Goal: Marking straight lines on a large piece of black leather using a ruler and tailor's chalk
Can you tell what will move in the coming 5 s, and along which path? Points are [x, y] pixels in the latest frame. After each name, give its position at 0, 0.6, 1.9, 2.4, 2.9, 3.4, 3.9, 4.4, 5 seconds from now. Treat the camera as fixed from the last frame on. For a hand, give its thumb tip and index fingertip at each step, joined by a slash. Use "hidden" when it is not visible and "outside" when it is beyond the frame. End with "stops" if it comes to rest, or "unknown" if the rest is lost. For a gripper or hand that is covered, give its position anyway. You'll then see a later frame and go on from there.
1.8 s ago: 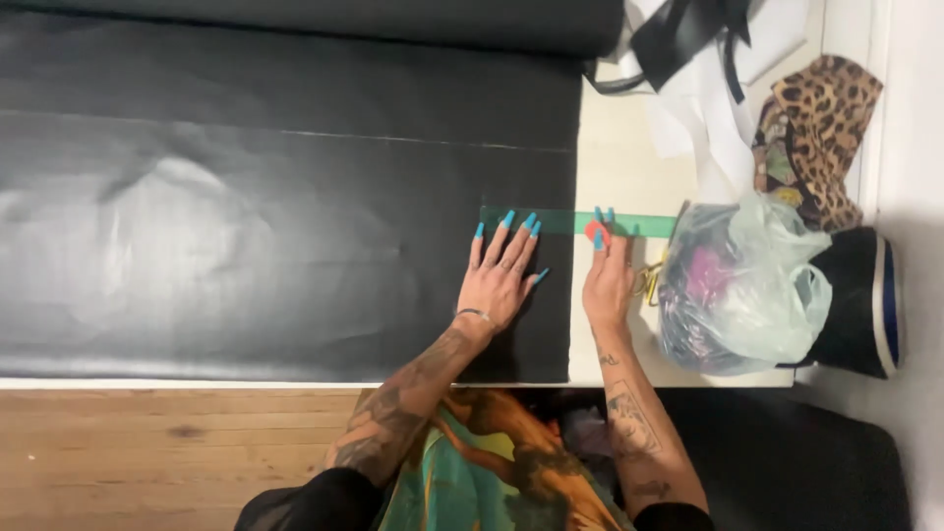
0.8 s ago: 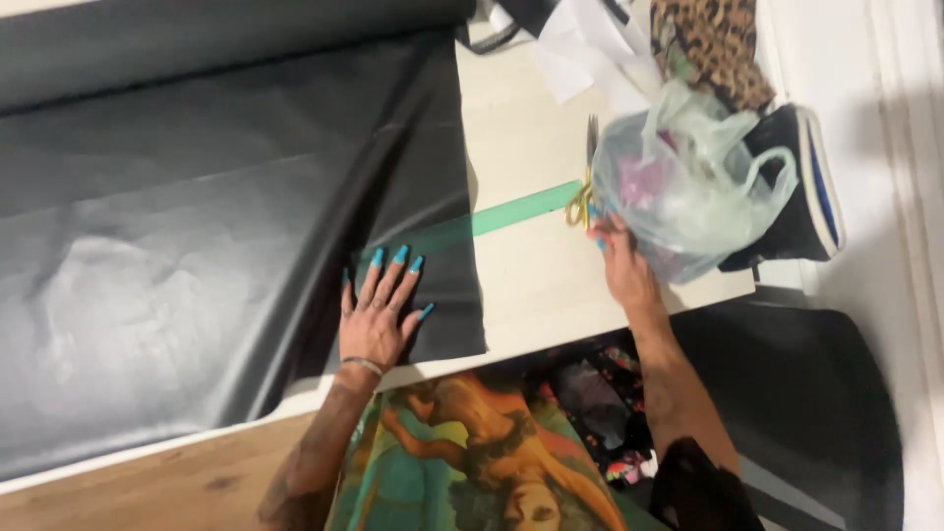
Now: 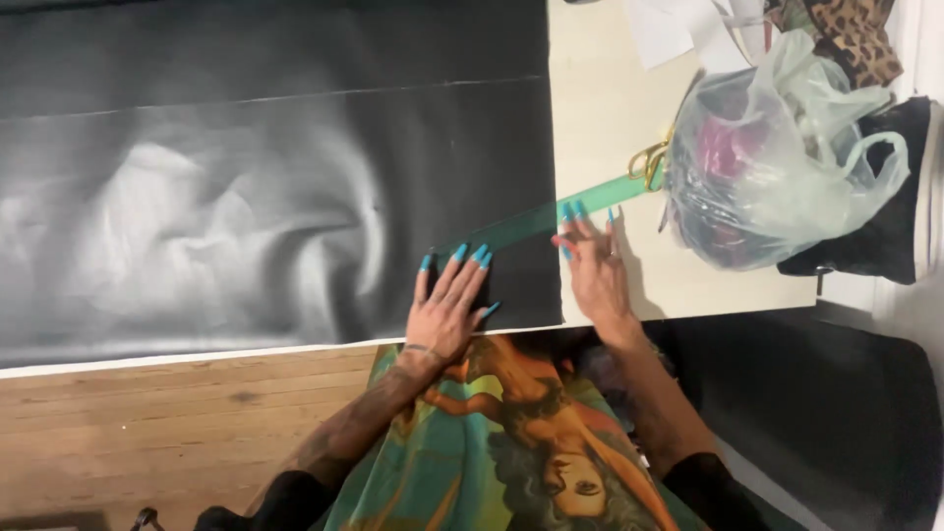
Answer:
green transparent ruler: [549, 217] [563, 233] [572, 238] [569, 240] [566, 240] [560, 243] [554, 249] [546, 249] [547, 249]
red tailor's chalk: [561, 242] [604, 252] [578, 264] [579, 263] [578, 263] [577, 263] [473, 231] [456, 229] [457, 226]
large black leather sheet: [280, 170] [289, 212] stops
left hand: [492, 305]/[488, 265] [515, 310]/[517, 261] [513, 308]/[511, 265] [511, 306]/[510, 265] [515, 313]/[504, 264] [520, 319]/[503, 267] [514, 321]/[497, 272] stops
right hand: [567, 247]/[573, 247] [602, 258]/[610, 254] [580, 268]/[585, 254] [582, 270]/[589, 252] [581, 268]/[588, 248] [580, 267]/[589, 259] [473, 230]/[491, 241] [460, 229]/[475, 240] [463, 225]/[475, 236]

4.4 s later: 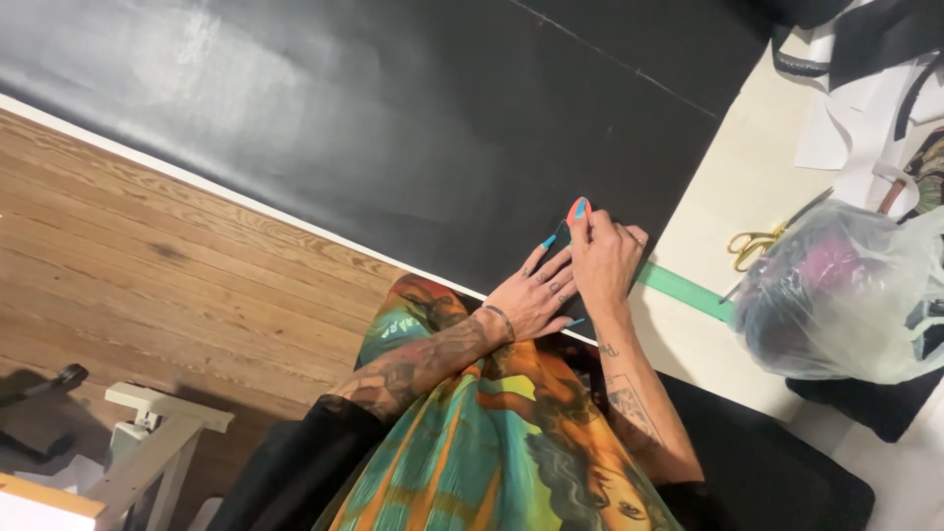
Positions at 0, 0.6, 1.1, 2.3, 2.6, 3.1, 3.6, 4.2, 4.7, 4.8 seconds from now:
green transparent ruler: [653, 274] [650, 274] [651, 273] [649, 276] [667, 283] [668, 281] [653, 327] [650, 344] stops
red tailor's chalk: [578, 212] [579, 209] [582, 207] [580, 211] [623, 205] [691, 290] [656, 343] [647, 359] stops
left hand: [577, 319]/[589, 273] [576, 317]/[590, 275] [579, 317]/[592, 275] [578, 319]/[592, 275] [575, 311]/[593, 263] [588, 323]/[608, 270] [561, 346]/[586, 318] [567, 353]/[589, 336] [566, 353]/[595, 341] [564, 356]/[596, 341]
right hand: [583, 214]/[590, 231] [586, 212]/[591, 228] [589, 207]/[592, 225] [587, 212]/[591, 226] [629, 220]/[626, 225] [700, 303]/[699, 293] [666, 351]/[659, 344] [659, 361]/[649, 354] stops

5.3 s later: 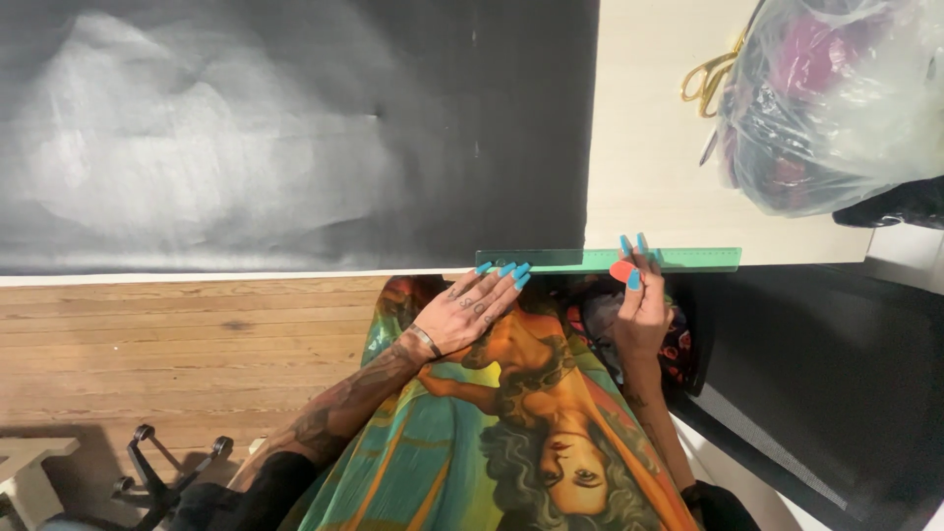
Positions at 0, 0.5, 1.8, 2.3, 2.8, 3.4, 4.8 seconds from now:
red tailor's chalk: [624, 271] [623, 272] [620, 275] [608, 242] [478, 256] [475, 263] [494, 257]
left hand: [495, 308]/[525, 284] [492, 314]/[523, 287] [532, 298]/[560, 283] [537, 300]/[559, 281] [540, 290]/[552, 283] [540, 291]/[543, 300] [546, 297]/[547, 292]
right hand: [634, 269]/[628, 266] [636, 266]/[630, 265] [635, 273]/[630, 271] [620, 249]/[621, 244] [479, 255]/[500, 266] [477, 254]/[496, 269] [496, 245]/[516, 257]

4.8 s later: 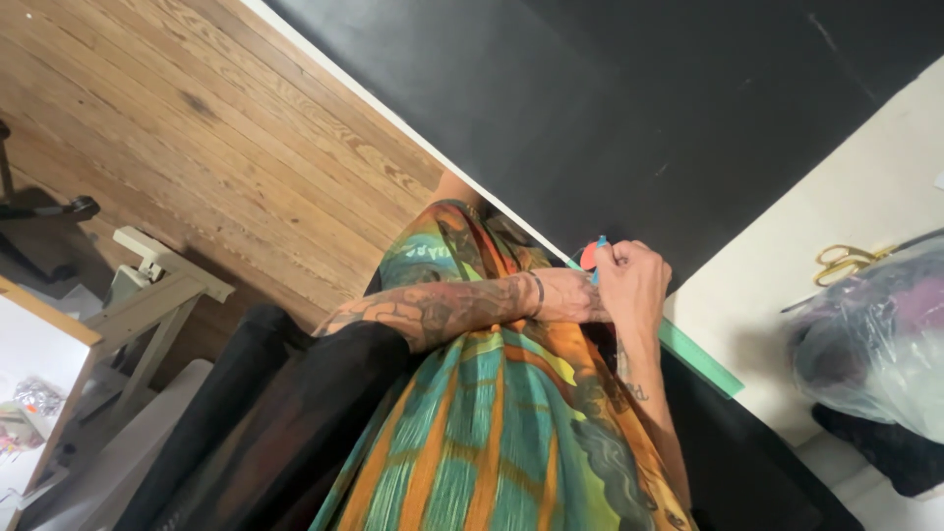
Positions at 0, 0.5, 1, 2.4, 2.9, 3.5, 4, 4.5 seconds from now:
green transparent ruler: [668, 333] [672, 339] [669, 341] [673, 234] [656, 132] [708, 100] [722, 114] [723, 112]
red tailor's chalk: [593, 255] [599, 252] [595, 250] [729, 358] [680, 345] [683, 291] [734, 288] [689, 271]
left hand: [602, 317]/[601, 313] [613, 322]/[613, 318] [605, 318]/[620, 315] [640, 178]/[624, 151] [634, 156]/[730, 43] [681, 124]/[809, 13] [693, 148]/[810, 25] [684, 151]/[814, 23]
right hand: [606, 248]/[611, 270] [610, 245]/[614, 266] [610, 244]/[616, 265] [735, 372]/[719, 374] [689, 362]/[672, 364] [695, 308]/[665, 316] [748, 299]/[722, 306] [695, 286]/[675, 291]

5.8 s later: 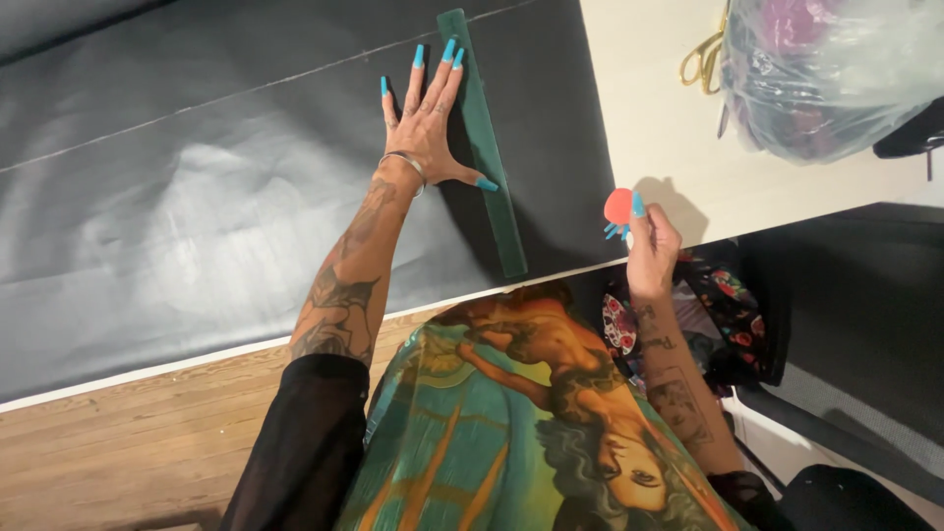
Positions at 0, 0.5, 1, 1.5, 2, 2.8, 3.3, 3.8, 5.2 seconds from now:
red tailor's chalk: [621, 207] [620, 204] [620, 205] [620, 206] [618, 207] [612, 198] [538, 260] [524, 258] [477, 23]
right hand: [637, 203]/[628, 233] [638, 198]/[631, 231] [637, 199]/[628, 231] [637, 201]/[627, 231] [627, 207]/[619, 225] [620, 202]/[616, 218] [540, 263]/[559, 282] [531, 257]/[546, 279] [481, 16]/[496, 28]

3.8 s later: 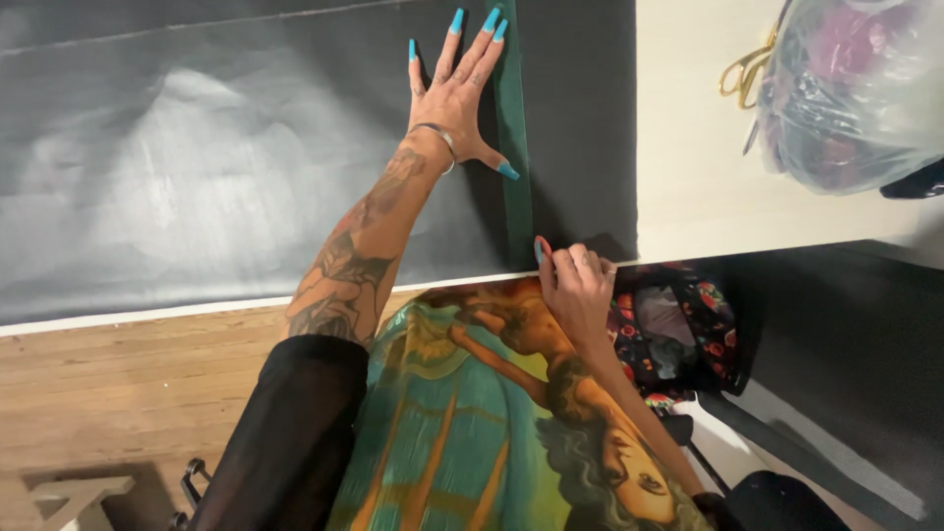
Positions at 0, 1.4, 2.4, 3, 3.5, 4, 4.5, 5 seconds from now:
green transparent ruler: [513, 130] [508, 122] [518, 126] [522, 156] stops
red tailor's chalk: [541, 251] outside [619, 249] [574, 280] [564, 272] [567, 279] [565, 286] [558, 280]
left hand: [511, 177]/[499, 39] [506, 180]/[497, 40] [515, 182]/[503, 37] [519, 211]/[505, 77] [524, 213]/[511, 74] [520, 219]/[506, 75] stops
right hand: [549, 251]/[561, 275] outside/[545, 3] [628, 255]/[630, 279] [585, 283]/[584, 305] [573, 279]/[572, 291] [578, 288]/[576, 299] [567, 285]/[577, 312] [560, 283]/[571, 302]

